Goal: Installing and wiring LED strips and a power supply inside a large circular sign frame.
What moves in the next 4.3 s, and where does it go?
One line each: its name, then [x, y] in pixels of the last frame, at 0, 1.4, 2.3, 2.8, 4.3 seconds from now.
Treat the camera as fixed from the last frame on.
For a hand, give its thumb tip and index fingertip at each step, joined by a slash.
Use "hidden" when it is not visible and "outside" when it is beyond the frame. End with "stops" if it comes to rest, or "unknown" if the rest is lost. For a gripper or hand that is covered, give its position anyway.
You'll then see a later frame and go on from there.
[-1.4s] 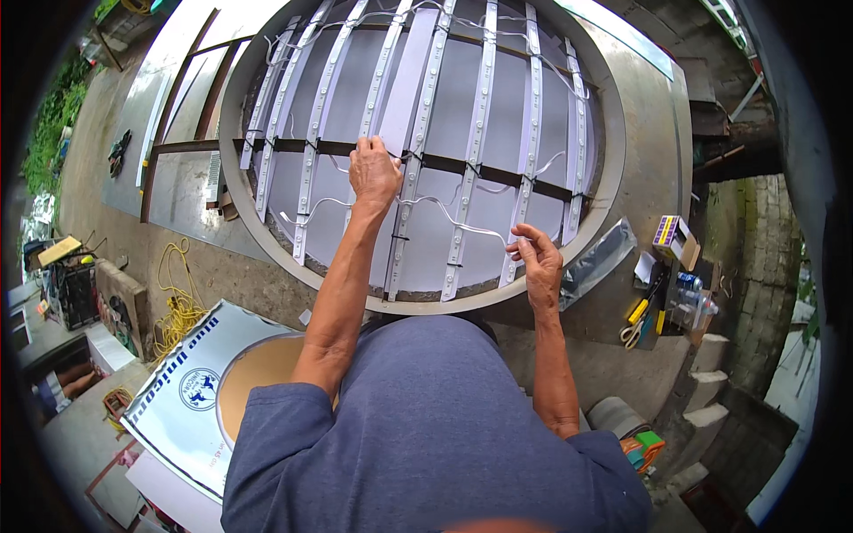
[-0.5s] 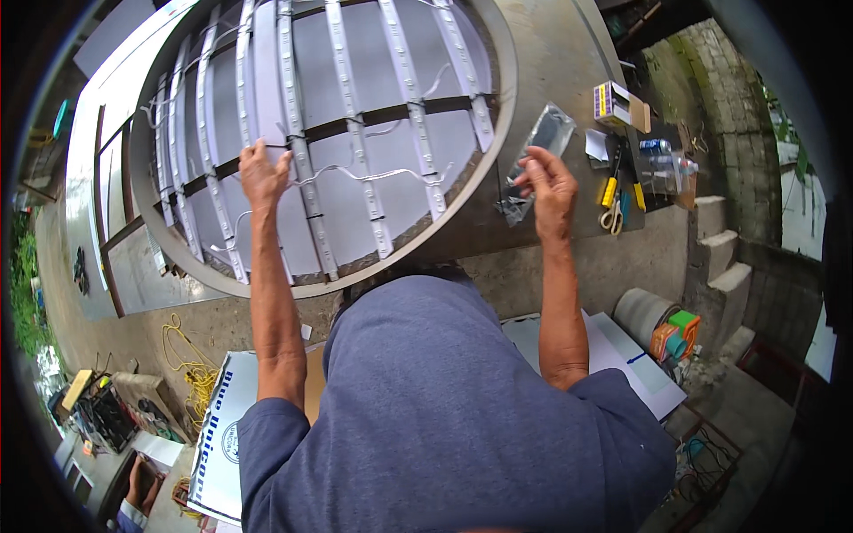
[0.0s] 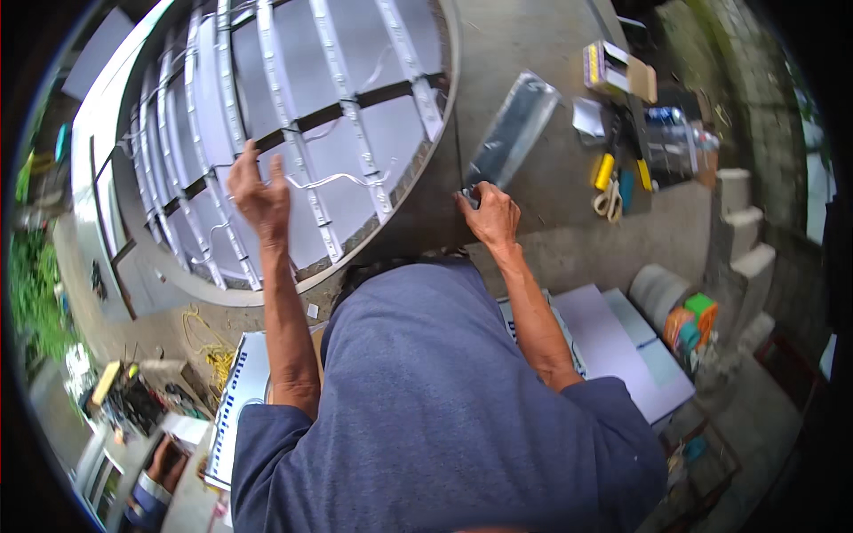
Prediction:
black zip tie: hidden [222, 217] [202, 259] [174, 246] outside
left hand: [278, 158]/[258, 142] [187, 225]/[194, 212] [170, 281]/[176, 271] [145, 278]/[144, 266] [242, 72]/[242, 52]
right hand: [467, 200]/[480, 195] [295, 166]/[296, 183] [254, 244]/[261, 241] [213, 224]/[210, 216] outside

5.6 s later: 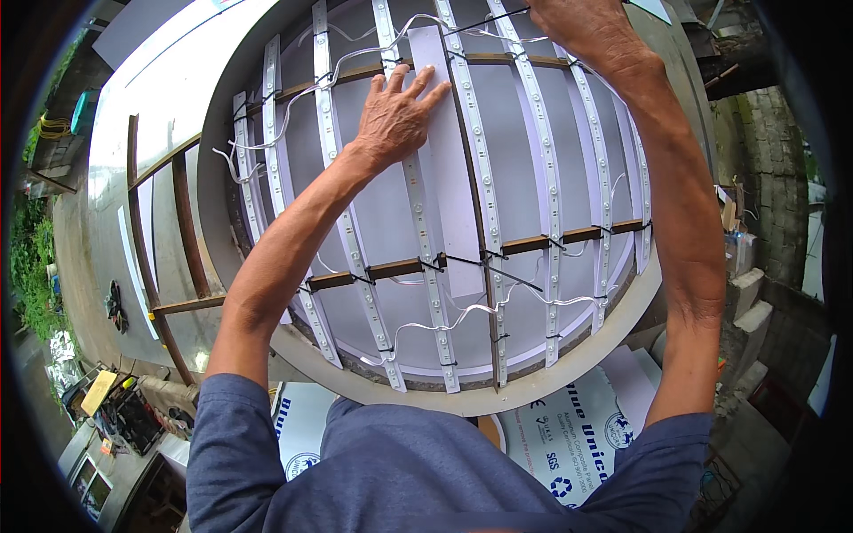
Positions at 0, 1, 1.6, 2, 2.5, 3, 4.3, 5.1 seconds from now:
black zip tie: [486, 20] [491, 22] [483, 21] [478, 24] [482, 30] [485, 30] [465, 35] [466, 36]
left hand: [414, 110]/[447, 84] [419, 110]/[444, 82] [419, 109]/[442, 82] [414, 109]/[437, 82] [423, 107]/[443, 81] [420, 108]/[444, 80] [369, 69]/[381, 63] [408, 86]/[415, 87]
right hand: [537, 3]/[535, 2] [547, 11]/[550, 6] [537, 10]/[540, 6] [521, 15]/[524, 13] [531, 25]/[535, 25] [534, 24]/[537, 24] [495, 29]/[488, 29] [491, 26]/[487, 30]

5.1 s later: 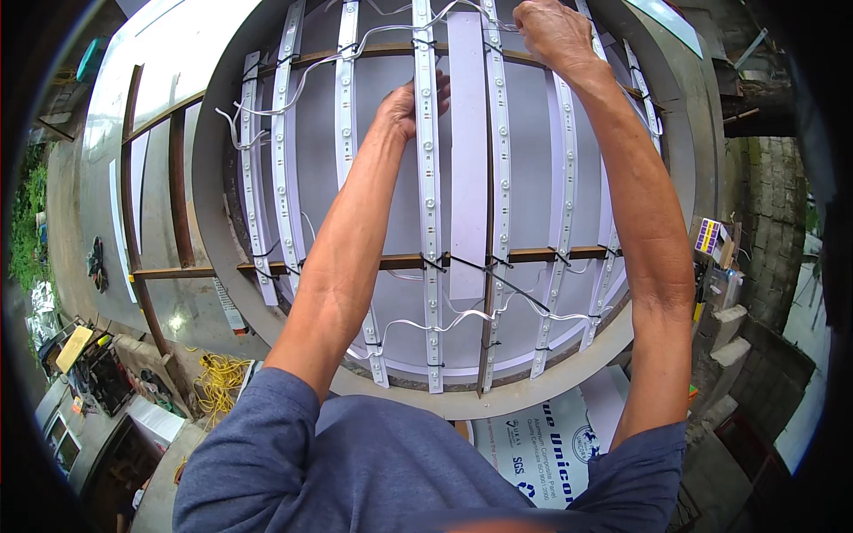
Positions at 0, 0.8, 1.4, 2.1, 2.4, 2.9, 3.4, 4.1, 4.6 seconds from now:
black zip tie: [504, 31] [440, 60] [443, 72] [442, 76] [447, 76] [446, 61] [455, 61] [474, 45] [486, 40]
left hand: [432, 71]/[438, 74] [415, 87]/[413, 84] [441, 96]/[444, 85] [437, 95]/[444, 89] [408, 100]/[435, 105] [417, 99]/[413, 81] [451, 67]/[456, 57] [459, 56]/[462, 49] [470, 69]/[481, 67]
right hand: [532, 26]/[527, 29] [495, 48]/[481, 45] [452, 76]/[444, 70] [455, 69]/[446, 76] [448, 74]/[446, 73] [448, 60]/[445, 64] [455, 62]/[447, 66] [486, 40]/[480, 44] [495, 28]/[486, 30]

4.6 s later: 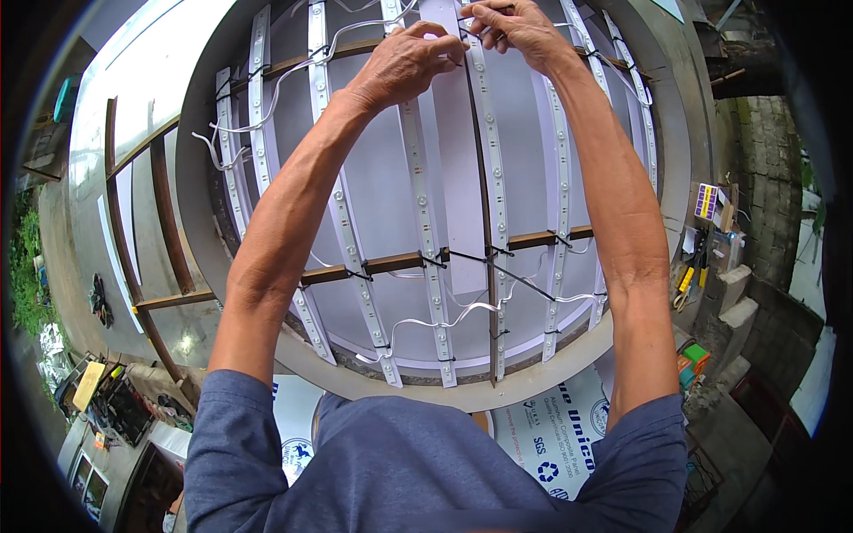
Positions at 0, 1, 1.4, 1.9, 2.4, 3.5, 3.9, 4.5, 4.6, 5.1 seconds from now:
black zip tie: [464, 27] [455, 12] [462, 12] [464, 13] [464, 14] [458, 15] [459, 10] [460, 8] [458, 9] [462, 16]
left hand: [450, 58]/[461, 55] [448, 15]/[451, 13] [453, 18]/[458, 16] [459, 18]/[460, 12] [459, 22]/[464, 9] [453, 10]/[456, 12] stops
right hand: [472, 13]/[462, 16] [465, 8]/[469, 10] [464, 10]/[468, 19] [463, 17]/[466, 17] [473, 17]/[474, 10] [470, 7]/outside [469, 8]/outside [465, 9]/[463, 2] [459, 13]/[459, 2] [470, 8]/[465, 12]

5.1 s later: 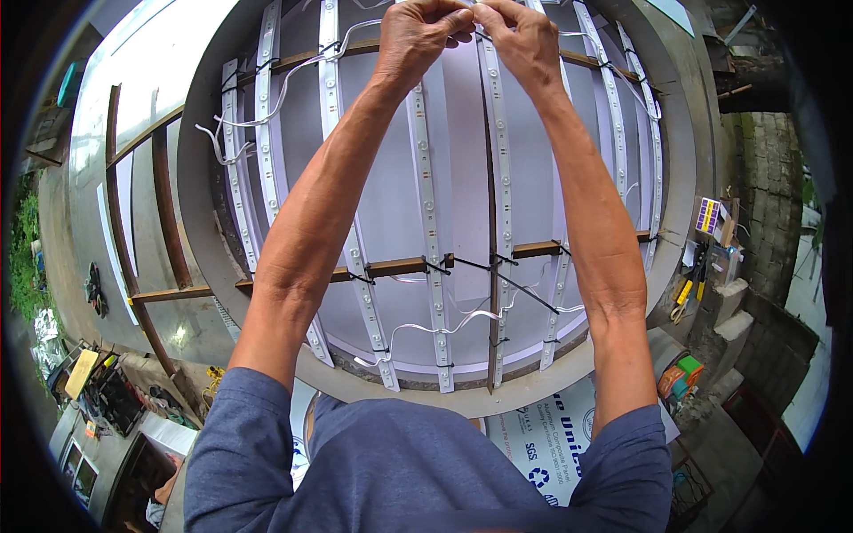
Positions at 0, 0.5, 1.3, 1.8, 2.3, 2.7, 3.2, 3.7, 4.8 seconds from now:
black zip tie: [475, 19] [478, 24] [481, 22] [483, 17] [465, 30] [457, 31] hidden hidden [476, 23]
left hand: [465, 12]/[465, 11] [480, 17]/[482, 11] [463, 27]/[469, 17] [472, 33]/[470, 20] [454, 39]/[459, 26] [447, 32]/[454, 17] [443, 31]/[443, 21] [449, 39]/[443, 36] [444, 42]/[446, 34]
right hand: [483, 12]/[477, 15] [482, 5]/[490, 11] [514, 0]/[507, 10] outside/[501, 3] outside/[489, 3] [461, 30]/[467, 9] [455, 7]/[459, 6] outside/[470, 16] [494, 3]/[466, 14]

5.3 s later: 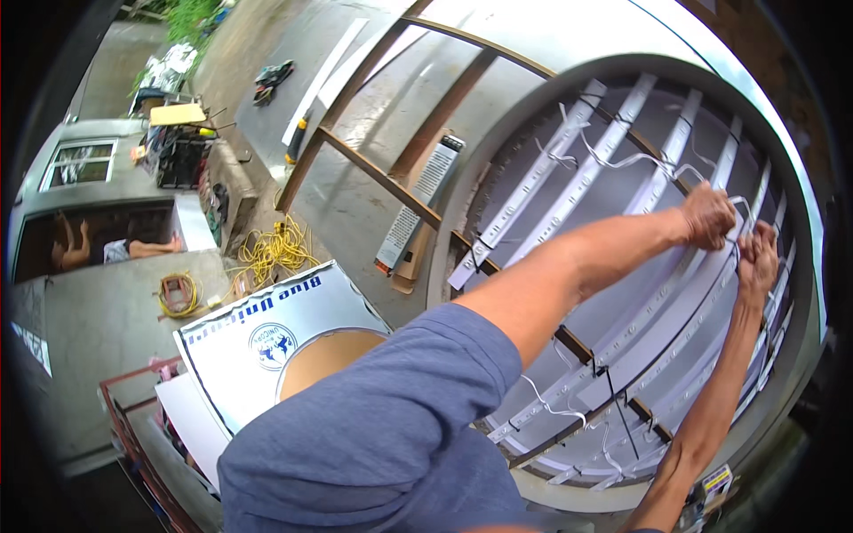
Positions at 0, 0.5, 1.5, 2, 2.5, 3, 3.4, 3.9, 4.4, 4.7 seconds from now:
left hand: [717, 235]/[719, 231] [716, 233]/[717, 229] [684, 301]/[702, 297] [605, 379]/[617, 378] [622, 364]/[649, 342] [606, 364]/[631, 359] [606, 376]/[615, 378] [613, 374]/[618, 371] [607, 359]/[613, 359] [611, 358]/[612, 357]
right hand: [770, 226]/[762, 220] [766, 220]/[757, 223] [665, 360]/[673, 360] [614, 412]/[626, 417] [607, 395]/[625, 386] [607, 422]/[627, 417] [616, 421]/[618, 420] [618, 399]/[609, 397] [635, 493]/[629, 485] [608, 510]/[609, 505]

